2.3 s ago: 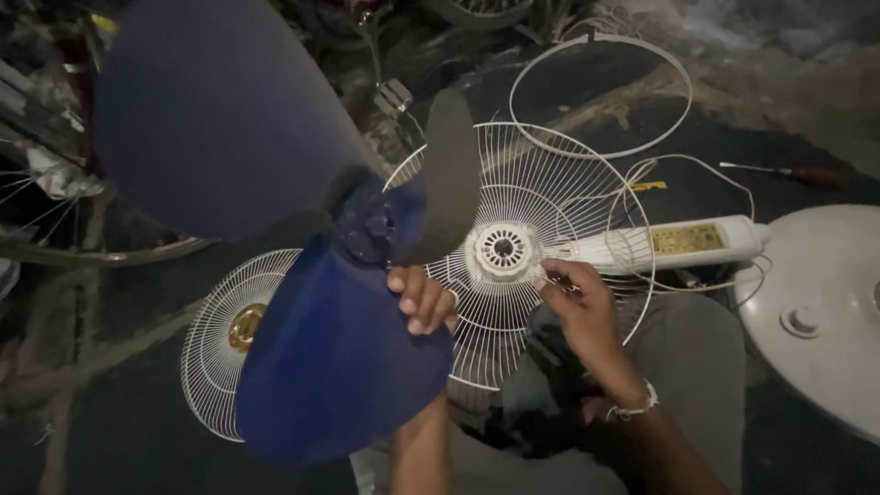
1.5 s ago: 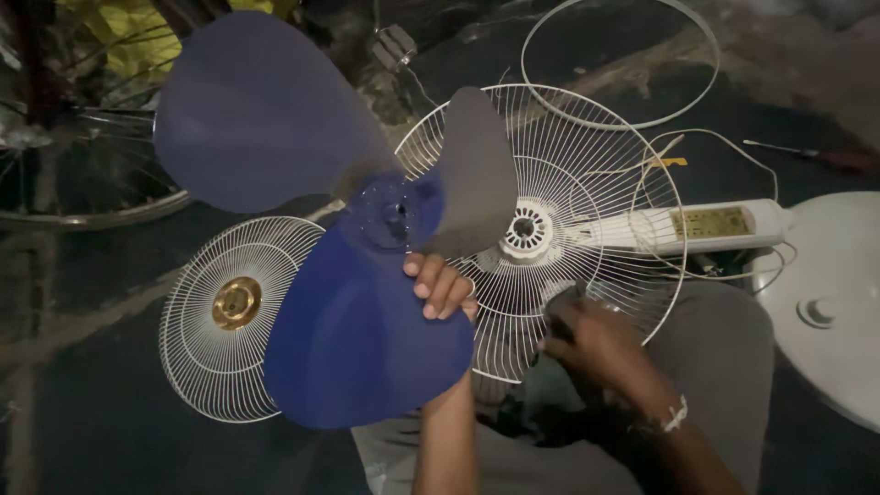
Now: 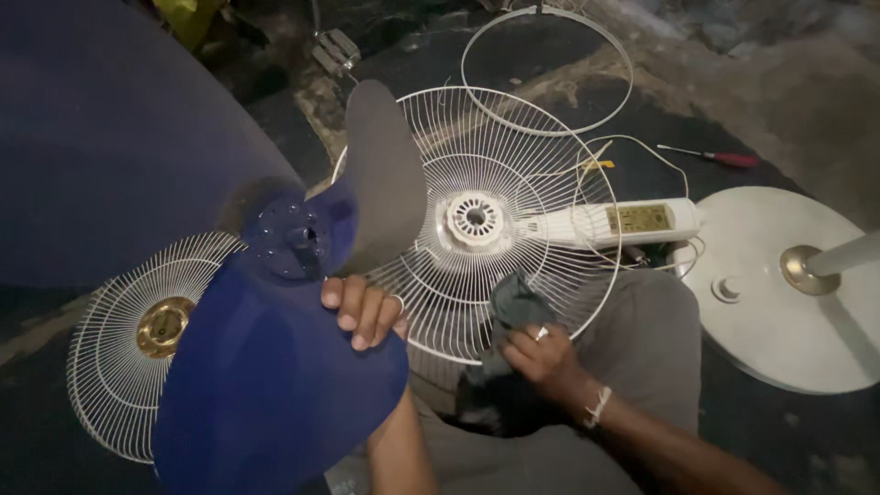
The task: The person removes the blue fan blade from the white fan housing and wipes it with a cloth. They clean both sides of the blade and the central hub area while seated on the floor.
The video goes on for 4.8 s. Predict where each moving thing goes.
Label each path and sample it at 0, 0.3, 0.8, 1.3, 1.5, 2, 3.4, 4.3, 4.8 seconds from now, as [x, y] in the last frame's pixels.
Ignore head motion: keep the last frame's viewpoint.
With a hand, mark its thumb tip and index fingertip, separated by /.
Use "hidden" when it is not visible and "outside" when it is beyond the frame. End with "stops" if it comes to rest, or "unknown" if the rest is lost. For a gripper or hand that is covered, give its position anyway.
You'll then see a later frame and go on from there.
blue three-bladed fan propeller: [293, 238] [289, 240] [269, 253] [271, 255] [265, 258] [263, 266] [234, 282] [229, 296] [236, 288]
dark grey-green cloth: [506, 330] [497, 290] [495, 291] [496, 305] [493, 315] [485, 427] [485, 339] stops
white fan housing with rear grille: [525, 224] [525, 212] [522, 215] [520, 214] [520, 214] [520, 214] [503, 132] [513, 111] [512, 112]
left hand: [326, 302]/[331, 303] [325, 310]/[329, 307] [309, 319]/[312, 323] [310, 318]/[315, 324] [309, 317]/[311, 326] [308, 327]/[312, 335] [294, 342]/[298, 333] [291, 324]/[289, 347] [292, 326]/[293, 342]
right hand: [516, 360]/[507, 345] [513, 286]/[502, 275] [524, 285]/[498, 265] [519, 325]/[485, 294] [527, 340]/[503, 311] [522, 411]/[499, 368] [514, 129]/[501, 126] [534, 108]/[526, 109] [529, 107]/[522, 114]

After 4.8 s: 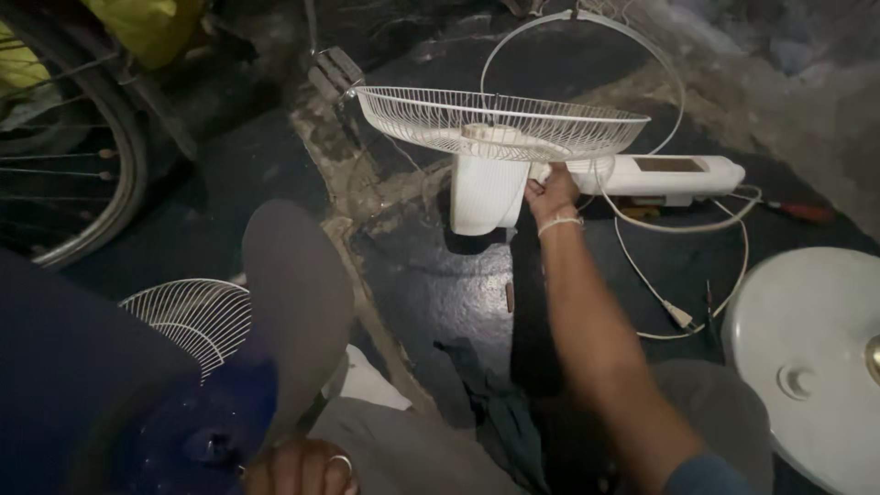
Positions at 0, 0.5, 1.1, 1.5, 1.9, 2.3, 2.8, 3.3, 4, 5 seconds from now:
blue three-bladed fan propeller: [201, 441] [205, 439] [201, 442] [224, 436] [302, 381] [449, 376] [477, 324] [436, 316] [435, 319] [447, 329]
dark grey-green cloth: [498, 410] [498, 410] [498, 410] [498, 410] [498, 410] [498, 410] [498, 410] [539, 408] [620, 403] [510, 335]
white fan housing with rear grille: [536, 166] [540, 168] [547, 166] [552, 181] [497, 377] stops
left hand: [271, 487]/outside [266, 492]/outside [270, 489]/outside outside [330, 458]/[346, 470] [405, 450]/[442, 456] [438, 395]/[481, 395] [451, 373]/[428, 382] [446, 371]/[436, 365] [449, 402]/[452, 388]
right hand: [554, 154]/[545, 158] [554, 155]/[543, 156] [564, 156]/[551, 159] [559, 168]/[542, 173] [502, 244]/[492, 250] [537, 292]/[503, 293] [556, 314]/[542, 303] outside [656, 441]/[653, 416] [468, 452]/[461, 423]

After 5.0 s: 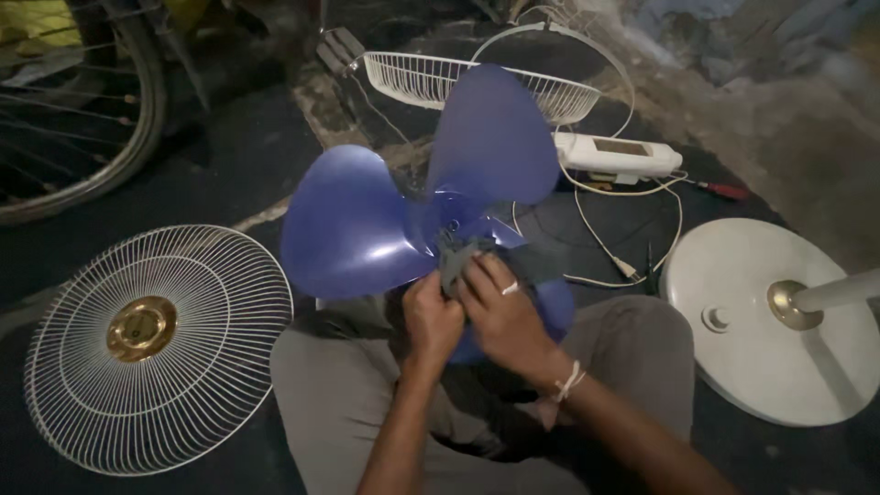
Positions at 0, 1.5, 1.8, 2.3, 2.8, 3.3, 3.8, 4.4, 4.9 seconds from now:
blue three-bladed fan propeller: [452, 226] [419, 215] [431, 212] [420, 208] [409, 209] [435, 221] [438, 219] [446, 224] [443, 224]
dark grey-green cloth: [492, 261] [485, 284] [510, 252] [493, 271] [487, 293] [516, 271] [512, 242] [536, 248] [540, 283]
left hand: [451, 284]/[454, 274] [411, 257]/[423, 258] [422, 252]/[436, 261] [415, 247]/[432, 261] [406, 248]/[425, 258] [426, 258]/[428, 247] [431, 261]/[440, 258] [433, 267]/[449, 296] [428, 266]/[439, 299]
right hand: [474, 295]/[471, 271] [479, 327]/[476, 301] [482, 283]/[486, 244] [481, 310]/[487, 273] [476, 326]/[479, 298] [478, 303]/[471, 278] [484, 276]/[481, 253] [487, 299]/[479, 274] [511, 319]/[502, 291]

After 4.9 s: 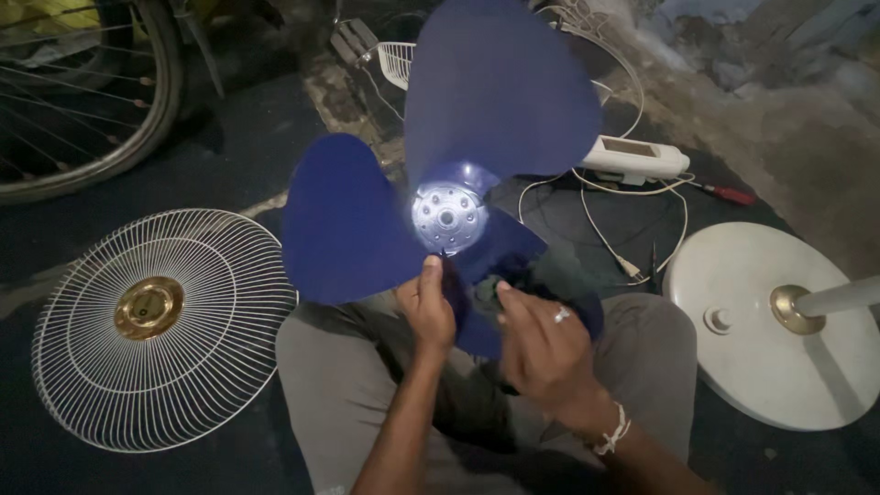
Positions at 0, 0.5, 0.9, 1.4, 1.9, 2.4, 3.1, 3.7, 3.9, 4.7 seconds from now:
blue three-bladed fan propeller: [447, 217] [468, 224] [468, 225] [457, 215] [467, 218] [470, 220] [454, 219] [439, 212] [415, 202] [373, 199]
dark grey-green cloth: [542, 281] [551, 260] [551, 260] [536, 263] [518, 239] [518, 229] [522, 233] [511, 269] [498, 297] [620, 212]
left hand: [431, 258]/[440, 293] [448, 269]/[459, 287] [447, 269]/[459, 279] [439, 260]/[455, 271] [450, 266]/[465, 281] [452, 267]/[463, 268] [439, 265]/[456, 266] [426, 259]/[439, 264] [406, 251]/[420, 261] [361, 226]/[388, 239]
right hand: [513, 314]/[506, 286] [486, 301]/[472, 237] [482, 301]/[465, 237] [483, 319]/[482, 289] [473, 276]/[477, 245] [496, 265]/[492, 254] [503, 271]/[503, 256] [482, 313]/[473, 276] [526, 309]/[518, 288] [661, 169]/[671, 165]

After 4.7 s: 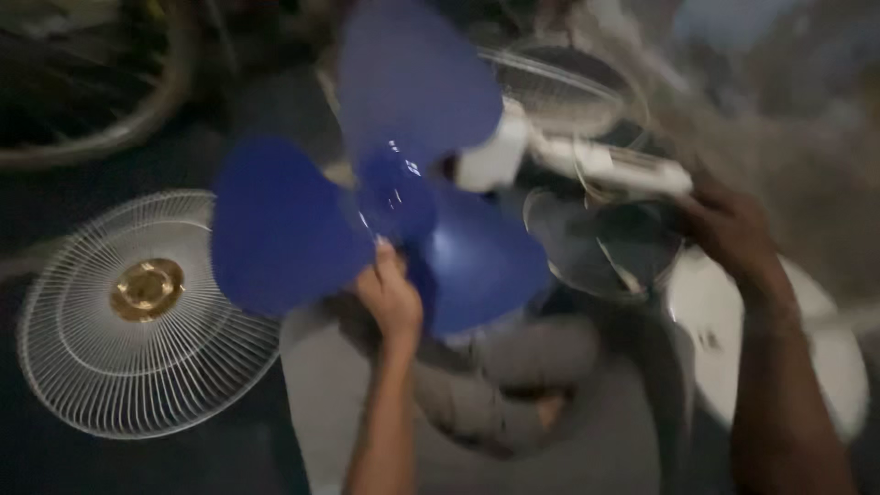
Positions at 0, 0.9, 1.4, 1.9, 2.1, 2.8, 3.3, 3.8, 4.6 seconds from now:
blue three-bladed fan propeller: [395, 197] [423, 199] [458, 211] [482, 225] [485, 226] [483, 233] [466, 224] [448, 218] [446, 212]
dark grey-green cloth: [630, 237] [529, 251] [626, 303] [544, 277] [541, 300] [551, 283] [542, 288] [519, 317] [565, 284]
left hand: [380, 222]/[404, 238] [442, 237]/[442, 233] [473, 256]/[465, 270] [477, 264]/[470, 280] [469, 257]/[472, 281] [462, 268]/[465, 290] [447, 262]/[452, 282] [432, 250]/[446, 271] [447, 246]/[444, 279]
right hand: [675, 199]/[684, 196] [535, 261]/[560, 226] [643, 298]/[659, 284] [521, 296]/[526, 249] [476, 317]/[481, 276] [516, 292]/[518, 247] [488, 319]/[489, 273] [463, 358]/[470, 321] [558, 301]/[575, 270]

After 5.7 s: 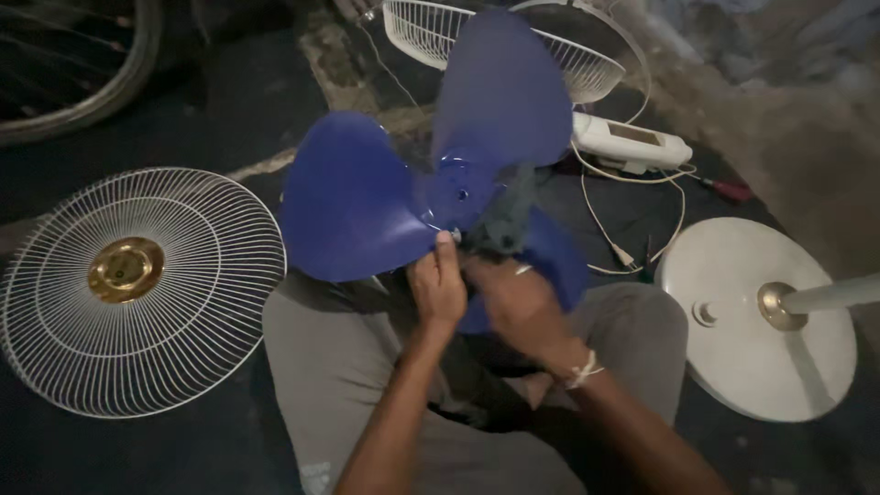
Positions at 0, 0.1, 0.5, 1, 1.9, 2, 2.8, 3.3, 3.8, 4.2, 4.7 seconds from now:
blue three-bladed fan propeller: [462, 194] [463, 195] [470, 203] [483, 210] [482, 212] [485, 211] [475, 232] stops
dark grey-green cloth: [505, 224] [517, 213] [514, 195] [501, 212] [563, 218] [584, 214] [493, 214] [603, 213] [479, 245] [481, 246] [485, 254]
left hand: [444, 236]/[456, 256] [447, 236]/[456, 257] [479, 247]/[471, 251] [485, 251]/[479, 233] [483, 256]/[466, 277] [484, 259]/[468, 281] [478, 275]/[465, 288] [478, 272]/[463, 282] [461, 278]/[459, 277] [468, 277]/[464, 279] [464, 283]/[460, 279]
right hand: [486, 283]/[479, 257] [521, 247]/[524, 225] [498, 230]/[494, 207] [508, 230]/[502, 213] [558, 229]/[566, 211] [579, 218]/[585, 204] [497, 246]/[496, 225] [610, 242]/[624, 201] [497, 257]/[490, 226] [501, 264]/[486, 237] [507, 267]/[489, 242]

